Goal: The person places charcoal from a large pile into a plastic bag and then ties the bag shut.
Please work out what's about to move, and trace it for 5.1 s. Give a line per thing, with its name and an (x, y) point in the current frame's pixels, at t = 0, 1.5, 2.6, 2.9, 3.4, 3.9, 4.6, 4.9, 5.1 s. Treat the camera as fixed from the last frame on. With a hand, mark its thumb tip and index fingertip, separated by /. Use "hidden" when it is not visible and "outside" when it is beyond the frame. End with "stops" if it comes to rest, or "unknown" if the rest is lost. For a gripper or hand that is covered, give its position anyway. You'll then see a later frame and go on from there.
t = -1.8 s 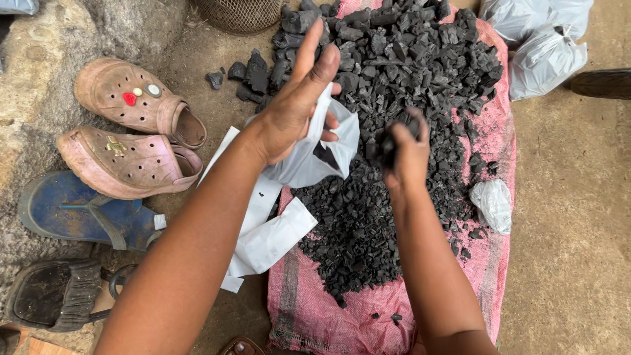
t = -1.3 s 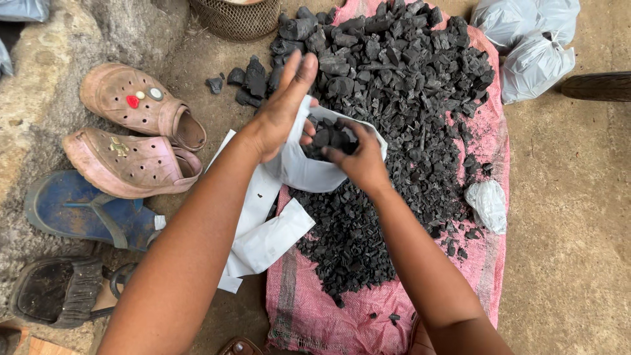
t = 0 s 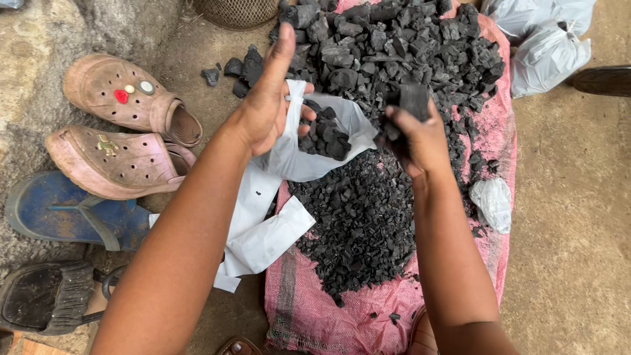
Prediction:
pale blue plastic bag: (315, 138) (247, 123) (244, 127) (241, 127) (250, 127) (247, 123) (244, 119) (245, 104) (247, 104)
small charcoal piece: hidden (205, 220) (207, 224) (206, 225) (230, 203) hidden hidden hidden hidden
left hand: (280, 30)/(281, 35) (143, 17)/(155, 31) (166, 22)/(185, 29) (159, 23)/(179, 28) (151, 20)/(180, 33) (137, 17)/(179, 28) (130, 20)/(177, 29) stops
right hand: (387, 116)/(400, 93) (293, 213)/(293, 185) (221, 236)/(209, 222) (211, 233)/(210, 220) (231, 209)/(225, 193) (242, 217)/(244, 198) (261, 199)/(259, 171) (262, 202)/(262, 172) (259, 216)/(253, 200)

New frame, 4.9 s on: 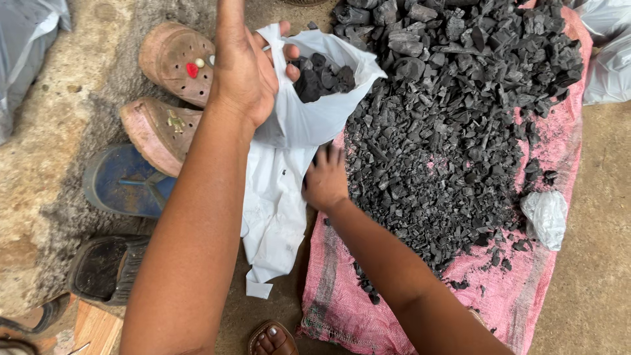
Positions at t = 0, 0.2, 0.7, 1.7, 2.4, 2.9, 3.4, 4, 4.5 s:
pale blue plastic bag: (319, 89) (319, 88) (323, 93) (341, 139) (344, 138) (383, 162) (354, 169) (363, 148) (365, 150)
handful of charcoal: hidden hidden hidden hidden hidden (415, 182) (379, 137) hidden hidden
left hand: outside outside outside/(278, 1) (352, 54)/(341, 58) (359, 55)/(339, 49) (453, 63)/(418, 58) (387, 50)/(376, 66) (351, 21)/(346, 41) (364, 25)/(350, 44)
right hand: (304, 187)/(307, 156) (299, 200)/(295, 184) (333, 151)/(332, 150) (387, 169)/(415, 150) (382, 188)/(394, 172) (405, 183)/(417, 175) (368, 136)/(368, 116) (404, 217)/(432, 183) (334, 225)/(349, 190)

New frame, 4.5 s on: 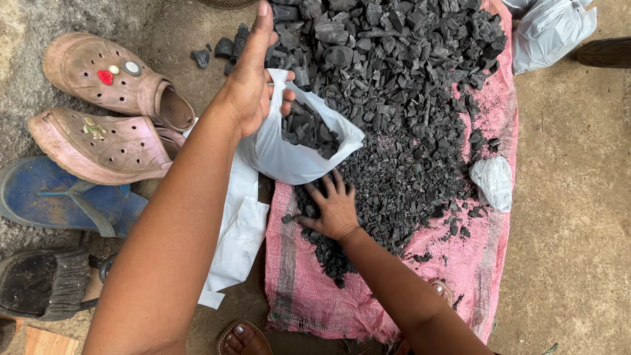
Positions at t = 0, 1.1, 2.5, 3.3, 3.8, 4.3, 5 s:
pale blue plastic bag: (299, 136) (290, 146) (311, 115) (305, 130) (308, 132) (305, 132) (291, 140)
handful of charcoal: hidden hidden hidden hidden hidden (399, 148) (314, 106)
left hand: (256, 9)/(270, 36) (260, 18)/(276, 34) (294, 3)/(303, 27) (267, 11)/(281, 49) (269, 14)/(285, 48) (277, 14)/(289, 50) (274, 18)/(290, 59)
right hand: (298, 219)/(308, 183) (295, 127)/(299, 113) (345, 199)/(346, 182) (378, 171)/(400, 140) (338, 163)/(366, 127) (389, 145)/(391, 139) (308, 98)/(307, 90)

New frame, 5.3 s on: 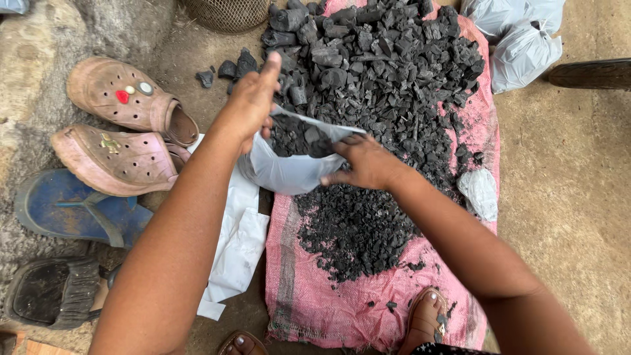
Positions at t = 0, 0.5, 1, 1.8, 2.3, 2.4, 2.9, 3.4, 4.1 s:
pale blue plastic bag: (296, 156) (317, 155) (313, 142) (338, 116) (366, 114) (370, 121) (358, 129) stops
handful of charcoal: hidden hidden hidden (370, 49) (396, 48) (404, 50) (370, 110) hidden hidden
left hand: (273, 53)/(277, 89) (303, 111)/(278, 95) (297, 93)/(282, 95) (274, 96)/(280, 88) (283, 78)/(302, 62) (283, 79)/(307, 62) (265, 80)/(284, 61) (266, 80)/(289, 68) (275, 80)/(293, 74)
right hand: (325, 183)/(328, 152) (393, 130)/(389, 114) (410, 136)/(413, 115) (358, 89)/(351, 50) (382, 72)/(387, 39) (391, 76)/(395, 39) (370, 114)/(361, 96) (372, 159)/(362, 119) (371, 151)/(370, 130)

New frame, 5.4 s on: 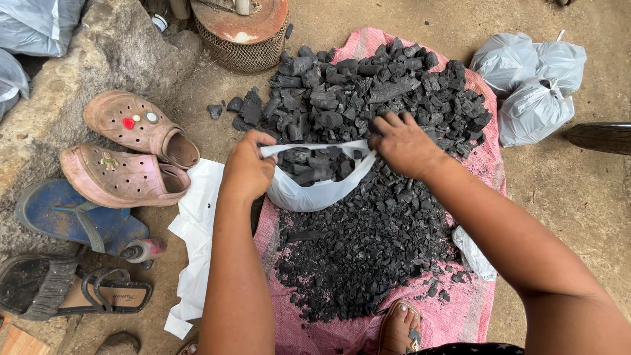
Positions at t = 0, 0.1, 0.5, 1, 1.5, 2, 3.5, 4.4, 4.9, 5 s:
pale blue plastic bag: (315, 177) (313, 178) (318, 190) (324, 198) (324, 187) (316, 200) (301, 183) (309, 200) stops
left hand: (274, 157)/(269, 143) (274, 148)/(270, 134) (331, 156)/(332, 145) (331, 178)/(340, 163) (324, 178)/(320, 167) (315, 174)/(315, 179) (283, 170)/(279, 164) (320, 187)/(321, 184) (301, 178)/(298, 177) (305, 181)/(300, 179)
right hand: (384, 150)/(371, 146) (375, 158)/(359, 154) (344, 160)/(339, 147) (335, 165)/(333, 163) (338, 172)/(331, 143) (323, 190)/(328, 175) (329, 180)/(318, 171) (318, 171)/(316, 170) (309, 176)/(307, 175) (308, 175)/(307, 175)

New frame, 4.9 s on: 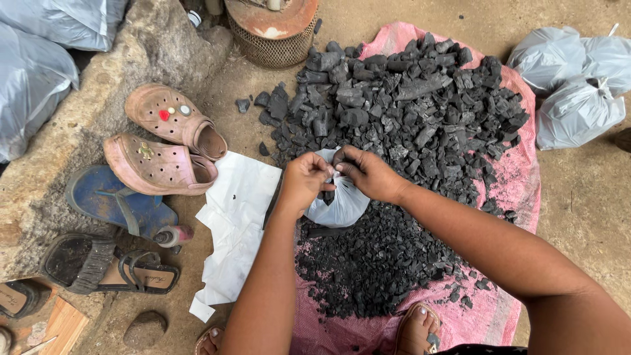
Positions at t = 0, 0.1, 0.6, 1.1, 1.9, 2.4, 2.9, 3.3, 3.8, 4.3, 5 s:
pale blue plastic bag: (335, 193) (334, 194) (332, 192) (334, 190) (339, 188) (343, 185) (338, 186) (320, 203) (316, 174) (284, 81) outside
left hand: (330, 171)/(327, 169) (333, 174)/(329, 172) (328, 173)/(332, 168) (323, 167)/(327, 160) (337, 167)/(334, 168) (337, 166)/(337, 164) (323, 161)/(321, 156) (274, 186)/(282, 191) (244, 156)/(273, 161) (310, 154)/(225, 117) outside
right hand: (338, 169)/(336, 168) (337, 169)/(336, 168) (333, 164)/(328, 163) (335, 169)/(342, 153) (345, 165)/(350, 151) (348, 166)/(347, 157) (358, 173)/(356, 159) (365, 214)/(353, 174) (362, 155)/(358, 158) (346, 117)/(340, 102) (81, 95)/(115, 46)

